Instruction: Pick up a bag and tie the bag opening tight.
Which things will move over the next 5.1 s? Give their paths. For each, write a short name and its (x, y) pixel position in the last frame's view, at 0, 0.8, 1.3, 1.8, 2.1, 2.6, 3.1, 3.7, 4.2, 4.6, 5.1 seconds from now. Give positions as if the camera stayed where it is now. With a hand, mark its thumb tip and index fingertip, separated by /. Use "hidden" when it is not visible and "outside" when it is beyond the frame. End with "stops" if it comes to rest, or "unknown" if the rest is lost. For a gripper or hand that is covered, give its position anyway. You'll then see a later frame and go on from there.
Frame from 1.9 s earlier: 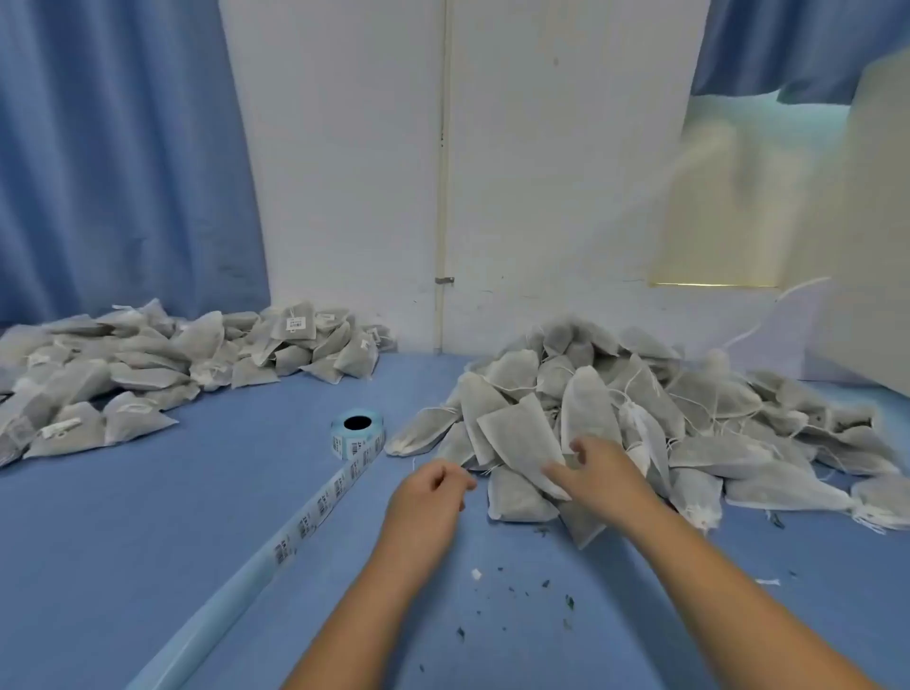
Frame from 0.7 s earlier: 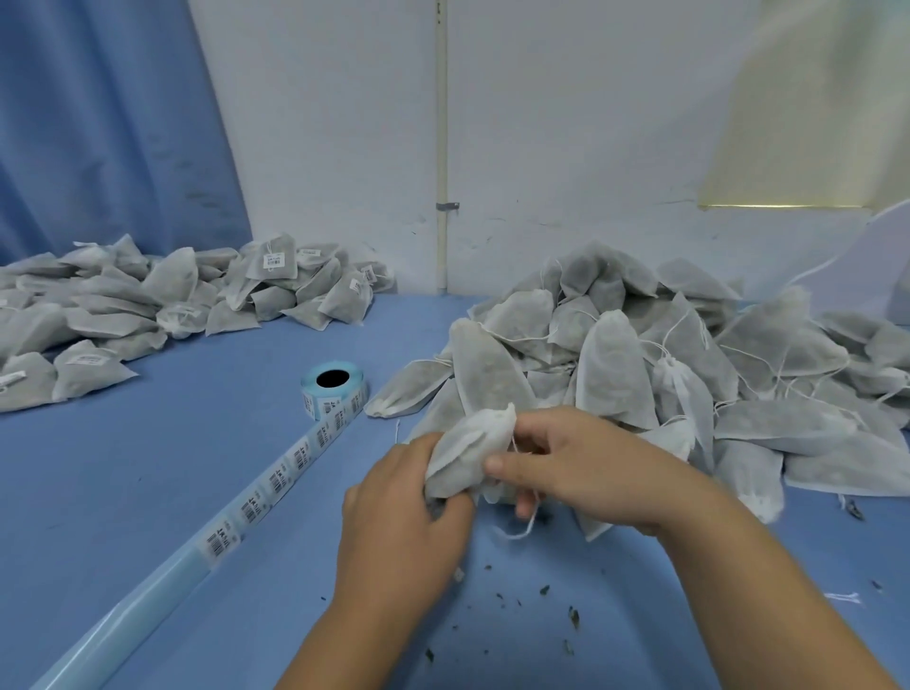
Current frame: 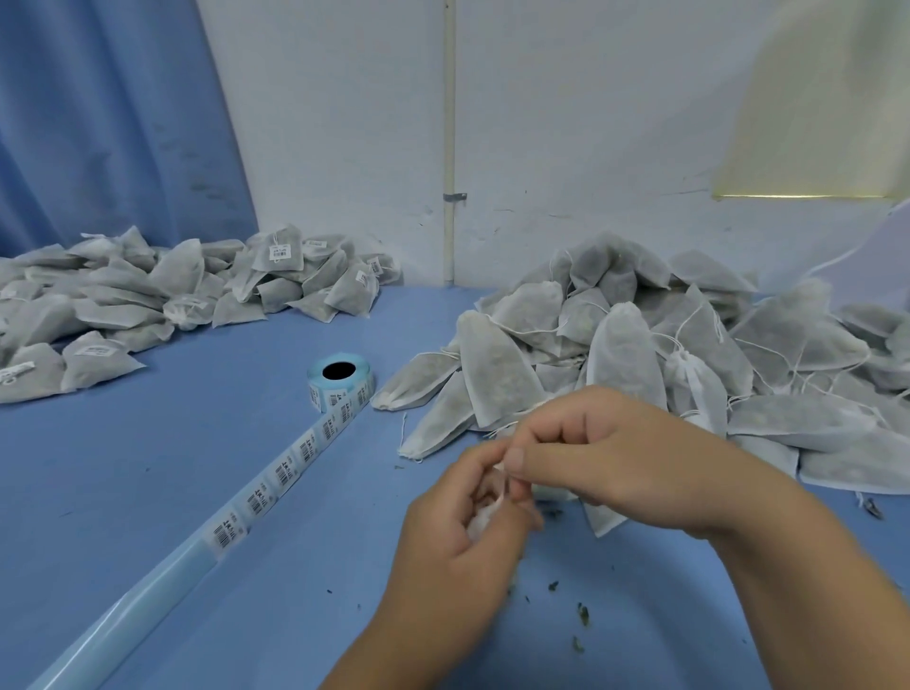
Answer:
white mesh drawstring bag: (486, 512) (492, 620) (457, 577) (480, 632) (479, 632) (476, 636) (444, 644) (443, 640) (447, 623) (417, 642) (423, 625)
left hand: (535, 498)/(550, 459) (473, 454)/(501, 462) (475, 444)/(499, 469) (482, 476)/(491, 495) (474, 458)/(472, 489) (479, 476)/(481, 512) (485, 477)/(494, 511) (501, 483)/(493, 507) (492, 455)/(466, 488) (500, 477)/(493, 502) (468, 459)/(481, 485)
right hand: (494, 459)/(515, 503) (484, 421)/(497, 434) (490, 464)/(502, 481) (531, 413)/(517, 407) (482, 470)/(480, 482) (486, 488)/(487, 495) (498, 501)/(502, 507) (517, 503)/(519, 509) (478, 472)/(473, 452) (497, 476)/(487, 468) (496, 476)/(468, 482)

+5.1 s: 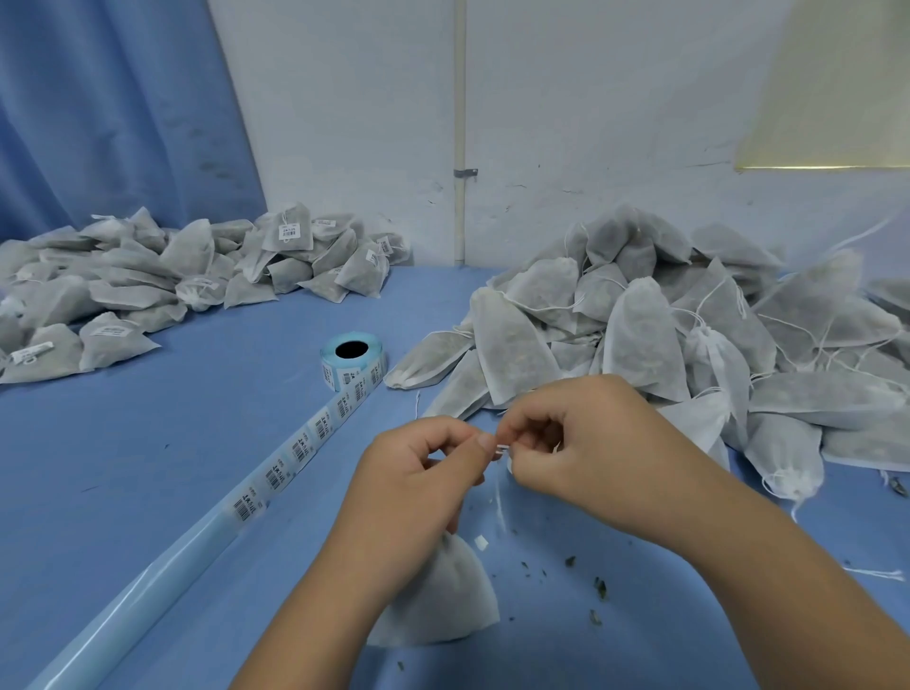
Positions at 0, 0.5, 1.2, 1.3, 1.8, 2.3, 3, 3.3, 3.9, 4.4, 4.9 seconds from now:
white mesh drawstring bag: (444, 595) (480, 613) (466, 613) (446, 604) (442, 596) (456, 619) (479, 613) (476, 613) (468, 615) (460, 610) (455, 578)
left hand: (486, 433)/(500, 459) (502, 442)/(495, 463) (502, 439)/(489, 474) (488, 434)/(484, 473) (492, 438)/(505, 458) (480, 433)/(473, 479) (476, 419)/(471, 462) (482, 423)/(473, 466) (497, 433)/(487, 470) (478, 422)/(493, 468) (516, 476)/(511, 479)
right hand: (515, 450)/(487, 456) (506, 455)/(486, 450) (490, 447)/(490, 454) (493, 451)/(499, 464) (501, 473)/(501, 476) (486, 464)/(500, 479) (486, 439)/(496, 450) (474, 439)/(496, 462) (501, 428)/(508, 443) (557, 396)/(598, 406) (575, 373)/(610, 372)

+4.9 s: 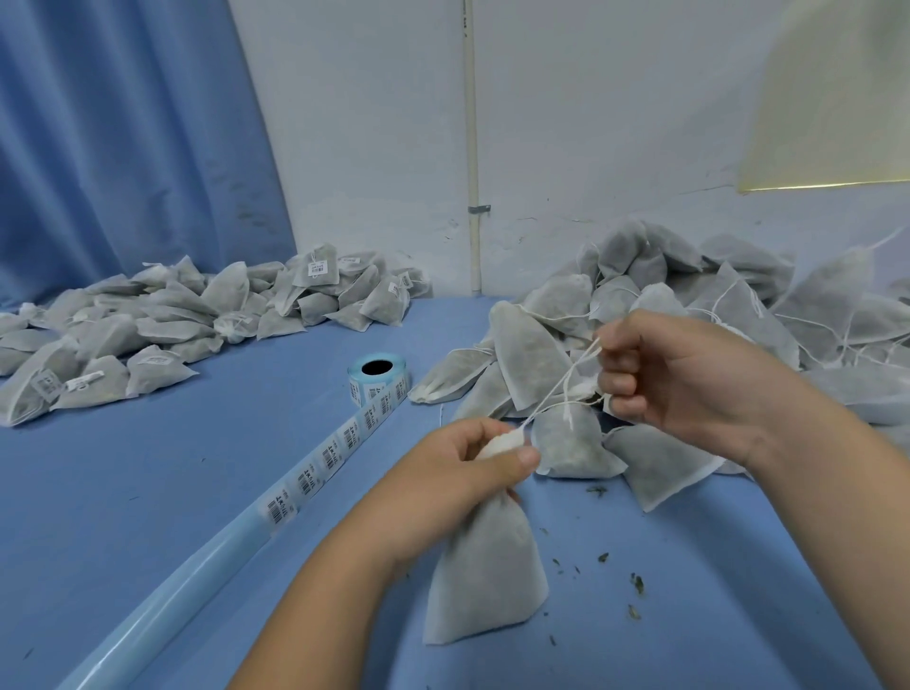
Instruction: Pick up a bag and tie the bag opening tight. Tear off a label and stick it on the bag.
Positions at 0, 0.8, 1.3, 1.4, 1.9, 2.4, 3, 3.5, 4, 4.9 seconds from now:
white mesh drawstring bag: (486, 558) (463, 497) (465, 475) (450, 452) (147, 525) (174, 530) (198, 532) (210, 539) (401, 529) (531, 552)
white barcode label: (279, 506) (279, 506) (279, 506) (279, 506) (279, 506) (276, 507) (286, 500) (310, 514) (516, 464) hidden
left hand: (542, 456)/(538, 461) (454, 406)/(485, 447) (476, 442)/(497, 428) (439, 429)/(462, 415) (147, 521)/(179, 493) (163, 533)/(179, 523) (175, 536)/(192, 510) (172, 541)/(228, 516) (379, 510)/(391, 479) (549, 527)/(543, 481)
right hand: (593, 353)/(626, 347) (477, 456)/(480, 462) (502, 446)/(457, 447) (506, 430)/(448, 426) (342, 479)/(288, 486) (280, 522)/(275, 520) (284, 514)/(281, 542) (333, 516)/(327, 530) (540, 480)/(531, 473) (569, 517)/(556, 476)

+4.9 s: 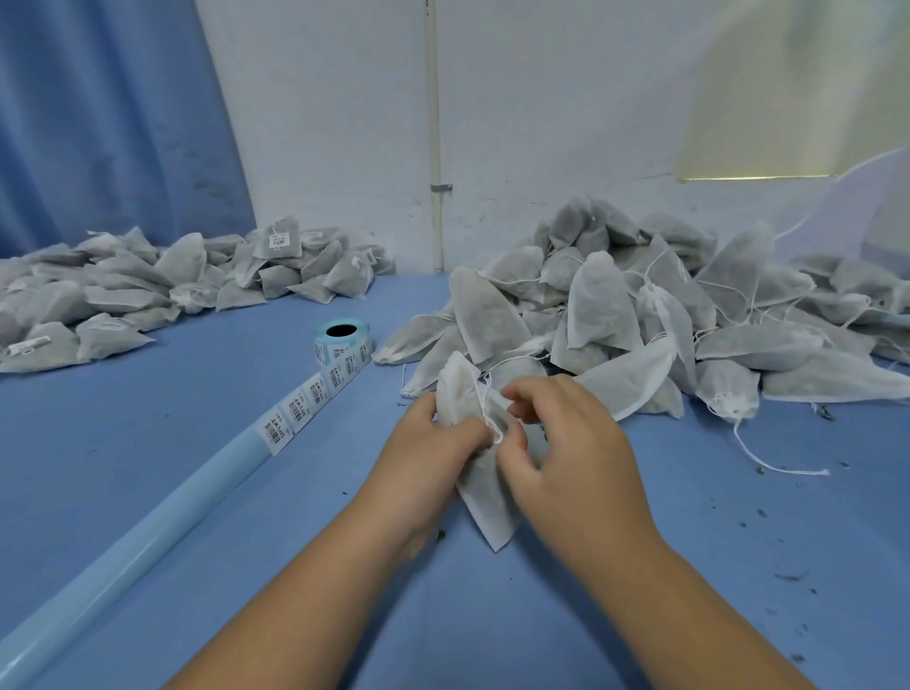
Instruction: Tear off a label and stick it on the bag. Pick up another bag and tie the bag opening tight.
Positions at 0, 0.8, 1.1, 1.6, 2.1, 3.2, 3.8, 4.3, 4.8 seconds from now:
white mesh drawstring bag: (481, 462) (470, 445) (469, 450) (516, 479) (466, 420) (196, 320) stops
white mesh drawstring bag: (486, 316) (486, 316) (486, 316) (486, 316) (486, 316) (486, 316) (476, 308) (474, 289) (443, 416)
white barcode label: hidden hidden (471, 419) (510, 439) (464, 381) (201, 312) stops
left hand: (496, 440)/(493, 411) (456, 406)/(472, 401) (470, 420)/(477, 400) (508, 464)/(517, 449) (440, 387)/(457, 389) (316, 344)/(323, 344) (422, 410)/(431, 392) (412, 384)/(415, 366) (431, 391)/(444, 377)
right hand: (513, 432)/(502, 397) (457, 483)/(443, 412) (484, 414)/(494, 382) (505, 412)/(502, 440) (465, 406)/(445, 412) (369, 370)/(328, 366) (483, 306)/(494, 303) (462, 306)/(482, 290) (428, 442)/(438, 425)

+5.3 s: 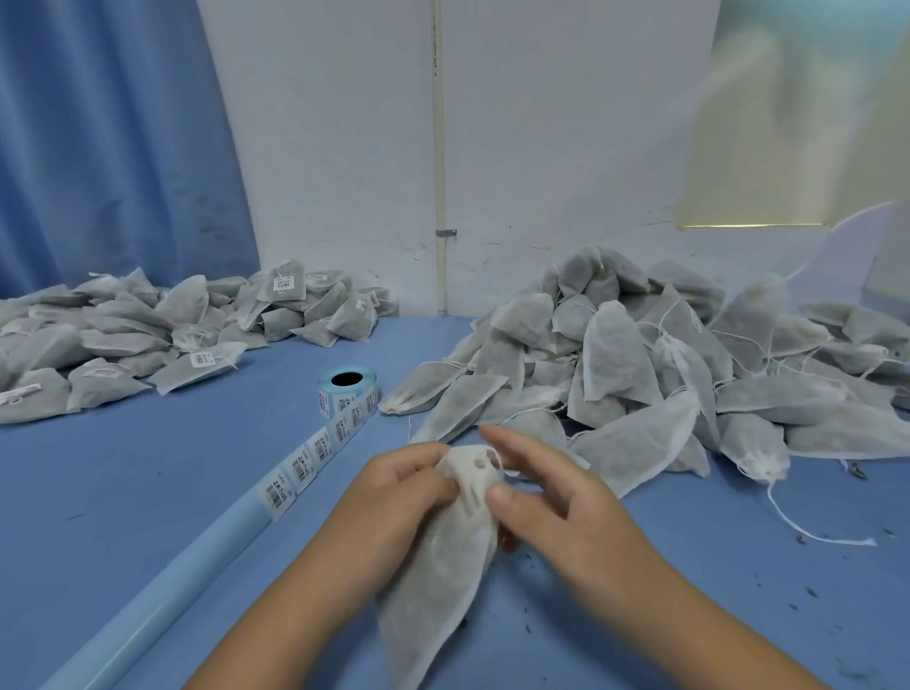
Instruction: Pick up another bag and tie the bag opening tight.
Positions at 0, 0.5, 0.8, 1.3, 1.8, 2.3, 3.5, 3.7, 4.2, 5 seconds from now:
white mesh drawstring bag: (441, 562) (429, 568) (425, 577) (417, 594) (408, 613) (417, 652) (432, 659) (431, 663) (417, 660) (423, 663)
left hand: (453, 495)/(487, 489) (431, 496)/(460, 487) (516, 494)/(529, 443) (523, 488)/(510, 537) (480, 458)/(511, 467) (532, 524)/(540, 548) (502, 523)/(507, 555) (510, 525)/(514, 560) (524, 528)/(513, 550) (509, 491)/(509, 522)
right hand: (481, 494)/(473, 436) (505, 488)/(488, 501) (507, 480)/(500, 504) (515, 493)/(521, 511) (495, 509)/(507, 537) (526, 480)/(529, 502) (514, 532)/(508, 537) (519, 542)/(517, 548) (532, 546)/(527, 551) (511, 515)/(497, 498)

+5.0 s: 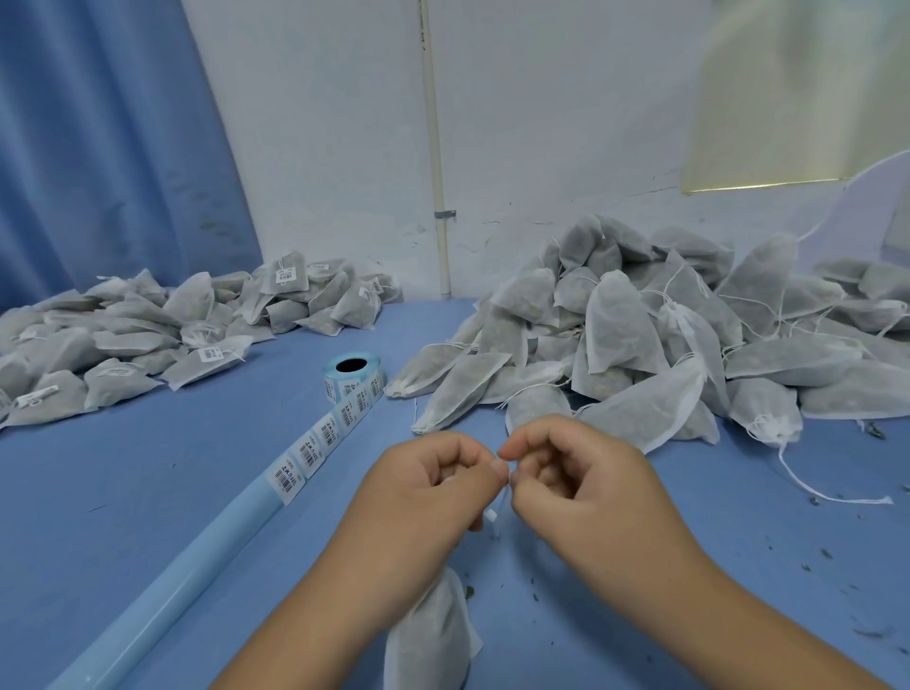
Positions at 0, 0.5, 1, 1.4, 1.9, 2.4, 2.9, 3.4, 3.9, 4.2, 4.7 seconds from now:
white mesh drawstring bag: (429, 632) (430, 639) (426, 643) (445, 629) (457, 632) (457, 637) (436, 618) (439, 623) (439, 623) (427, 618) (437, 626)
left hand: (507, 462)/(508, 492) (496, 459)/(493, 482) (483, 460)/(496, 486) (497, 466)/(480, 514) (496, 457)/(483, 501) (501, 463)/(500, 498) (483, 441)/(481, 476) (485, 447)/(491, 474) (487, 449)/(489, 468) (476, 446)/(469, 470) (482, 438)/(496, 474)
right hand: (511, 486)/(494, 470) (497, 479)/(491, 498) (498, 488)/(489, 498) (499, 485)/(496, 497) (491, 491)/(500, 492) (501, 481)/(509, 491) (540, 453)/(560, 468) (524, 464)/(506, 473) (504, 471)/(499, 490) (514, 470)/(526, 476) (534, 445)/(572, 467)

